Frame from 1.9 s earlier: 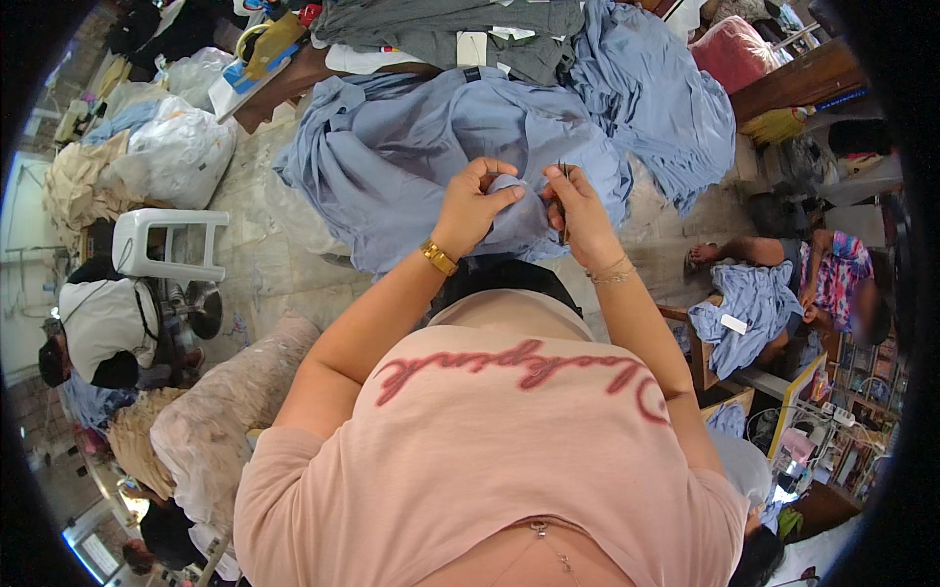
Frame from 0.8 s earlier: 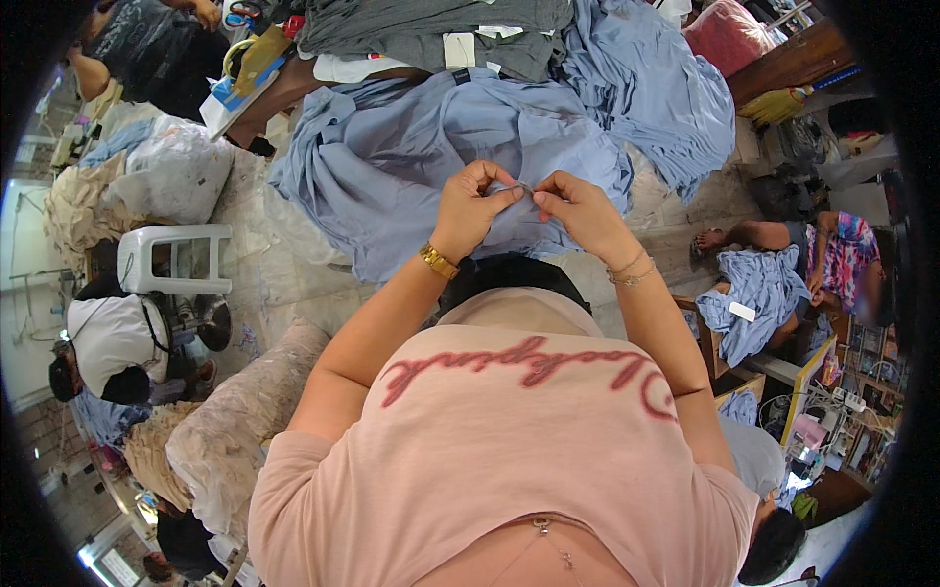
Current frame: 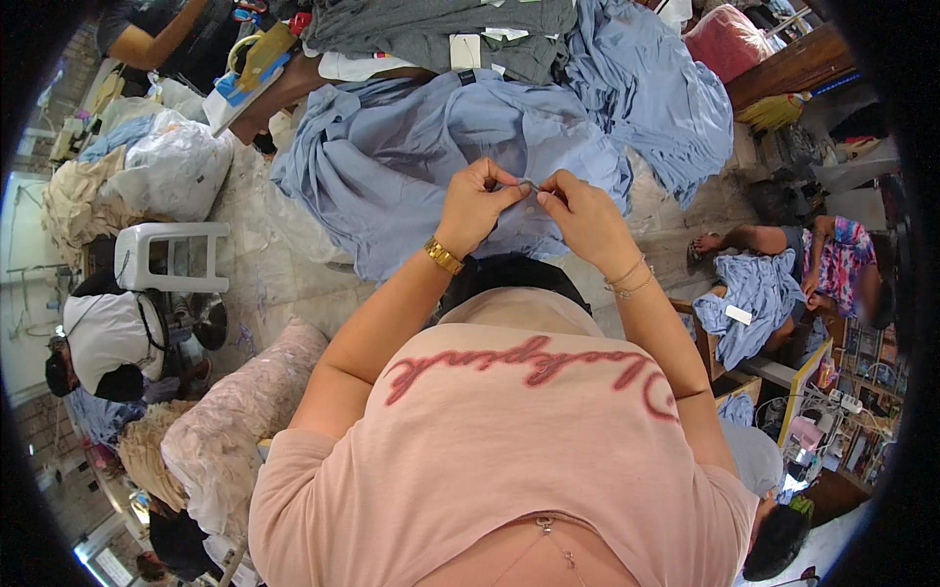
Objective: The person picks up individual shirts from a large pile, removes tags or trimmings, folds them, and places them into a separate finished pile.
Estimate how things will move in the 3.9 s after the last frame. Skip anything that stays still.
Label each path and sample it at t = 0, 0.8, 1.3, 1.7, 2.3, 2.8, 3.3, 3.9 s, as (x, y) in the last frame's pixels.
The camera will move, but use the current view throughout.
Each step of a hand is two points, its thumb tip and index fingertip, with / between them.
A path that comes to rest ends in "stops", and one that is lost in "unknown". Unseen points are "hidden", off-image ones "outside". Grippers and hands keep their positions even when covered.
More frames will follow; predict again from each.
small metal thread snips: hidden hidden hidden (557, 175) (587, 216) (582, 215) hidden hidden
right hand: (545, 196)/(552, 195) (544, 188)/(553, 195) (541, 188)/(550, 199) (540, 179)/(548, 178) (567, 177)/(550, 187) (555, 186)/(546, 197) stops

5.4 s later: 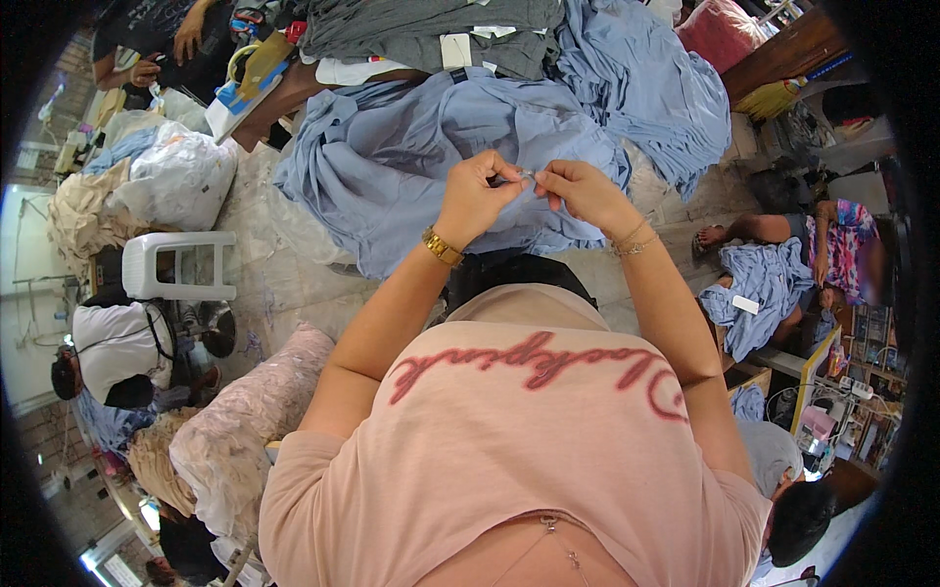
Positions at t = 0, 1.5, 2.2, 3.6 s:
small metal thread snips: hidden (560, 195) (566, 174) (560, 173)
left hand: (525, 185)/(510, 184) (523, 179)/(519, 167) (531, 203)/(532, 193) (525, 185)/(515, 175)
right hand: (538, 173)/(541, 194) (536, 172)/(542, 192) (556, 149)/(546, 174) (537, 179)/(536, 170)

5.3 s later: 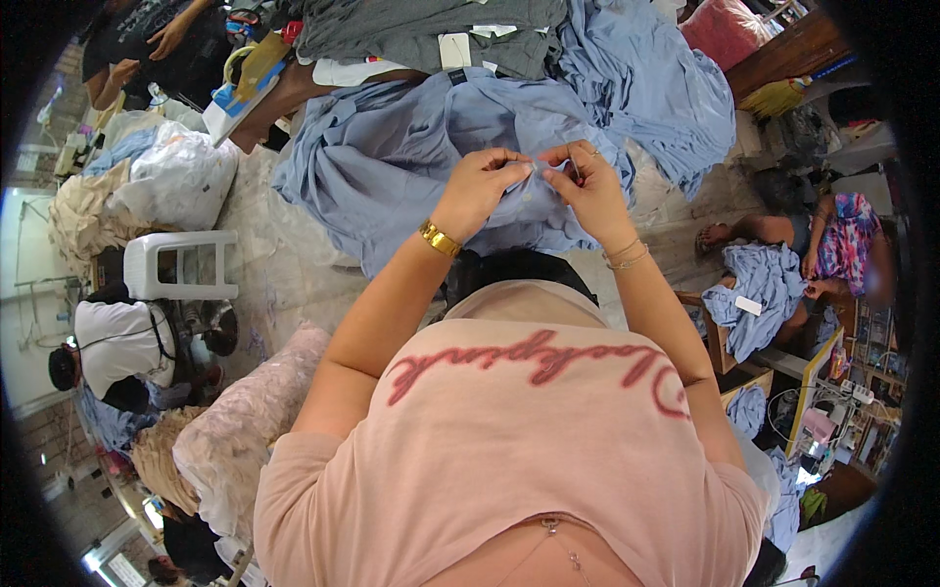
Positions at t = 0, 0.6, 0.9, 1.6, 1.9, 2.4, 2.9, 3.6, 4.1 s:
small metal thread snips: (574, 170) (567, 155) (566, 155) (586, 204) (587, 209) (582, 203) (580, 204) (582, 209) (584, 213)
left hand: (528, 169)/(533, 167) (537, 171)/(522, 155) (537, 175)/(526, 163) (536, 179)/(532, 167) (536, 176)/(534, 164) (536, 176)/(533, 164) (537, 177)/(532, 166) (537, 184)/(533, 168) (538, 187)/(535, 170)
right hand: (547, 174)/(545, 164) (537, 157)/(538, 164) (541, 159)/(548, 165) (581, 157)/(559, 178) (567, 171)/(548, 195) (564, 170)/(546, 193) (562, 171)/(546, 194) (556, 177)/(555, 202) (557, 183)/(558, 206)

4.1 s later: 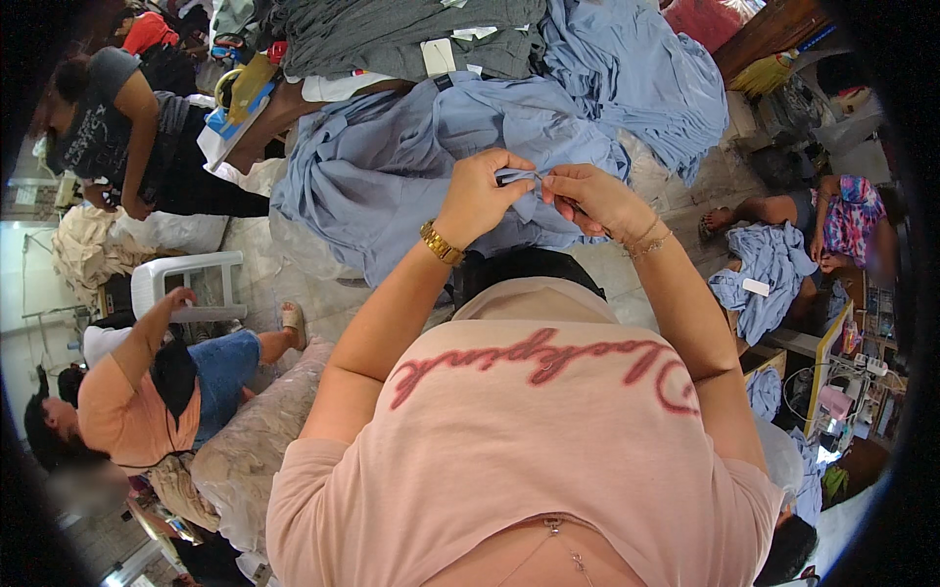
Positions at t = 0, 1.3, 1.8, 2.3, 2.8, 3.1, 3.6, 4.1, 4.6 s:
light blue button shirt: (474, 139) (473, 142) (474, 143) (474, 141) (474, 140) (472, 142) (442, 149) (434, 156) (460, 146)
small metal thread snips: (577, 207) (572, 209) (573, 210) (573, 209) (573, 207) (572, 210) (562, 201) (561, 198) (556, 152)
left hand: (530, 185)/(526, 169) (529, 182)/(528, 168) (529, 181)/(528, 168) (529, 180)/(526, 168) (528, 180)/(526, 164) (526, 182)/(522, 168) (526, 180)/(524, 165) (528, 173)/(524, 158) (517, 170)/(513, 162)
right hand: (547, 180)/(552, 203) (550, 174)/(542, 201) (550, 175)/(542, 200) (550, 175)/(541, 200) (549, 174)/(541, 198) (547, 181)/(545, 201) (543, 173)/(549, 193) (545, 165)/(550, 188) (531, 166)/(532, 157)

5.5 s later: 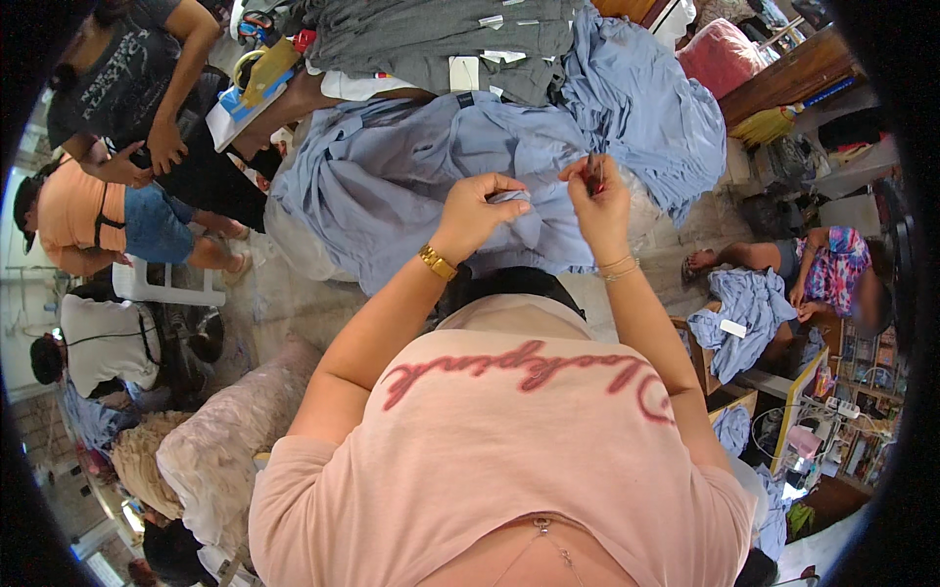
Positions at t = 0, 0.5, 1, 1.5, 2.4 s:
light blue button shirt: (473, 164) (477, 164) (478, 163) (479, 160) (504, 199)
small metal thread snips: (595, 176) (561, 224) (561, 225) (553, 211) hidden
left hand: (526, 209)/(523, 193) (530, 202)/(525, 193) (530, 203)/(525, 194) (530, 202)/(527, 186) (479, 166)/(475, 151)
right hand: (565, 173)/(572, 164) (556, 202)/(538, 212) (555, 203)/(541, 209) (553, 201)/(550, 218) (603, 252)/(607, 268)

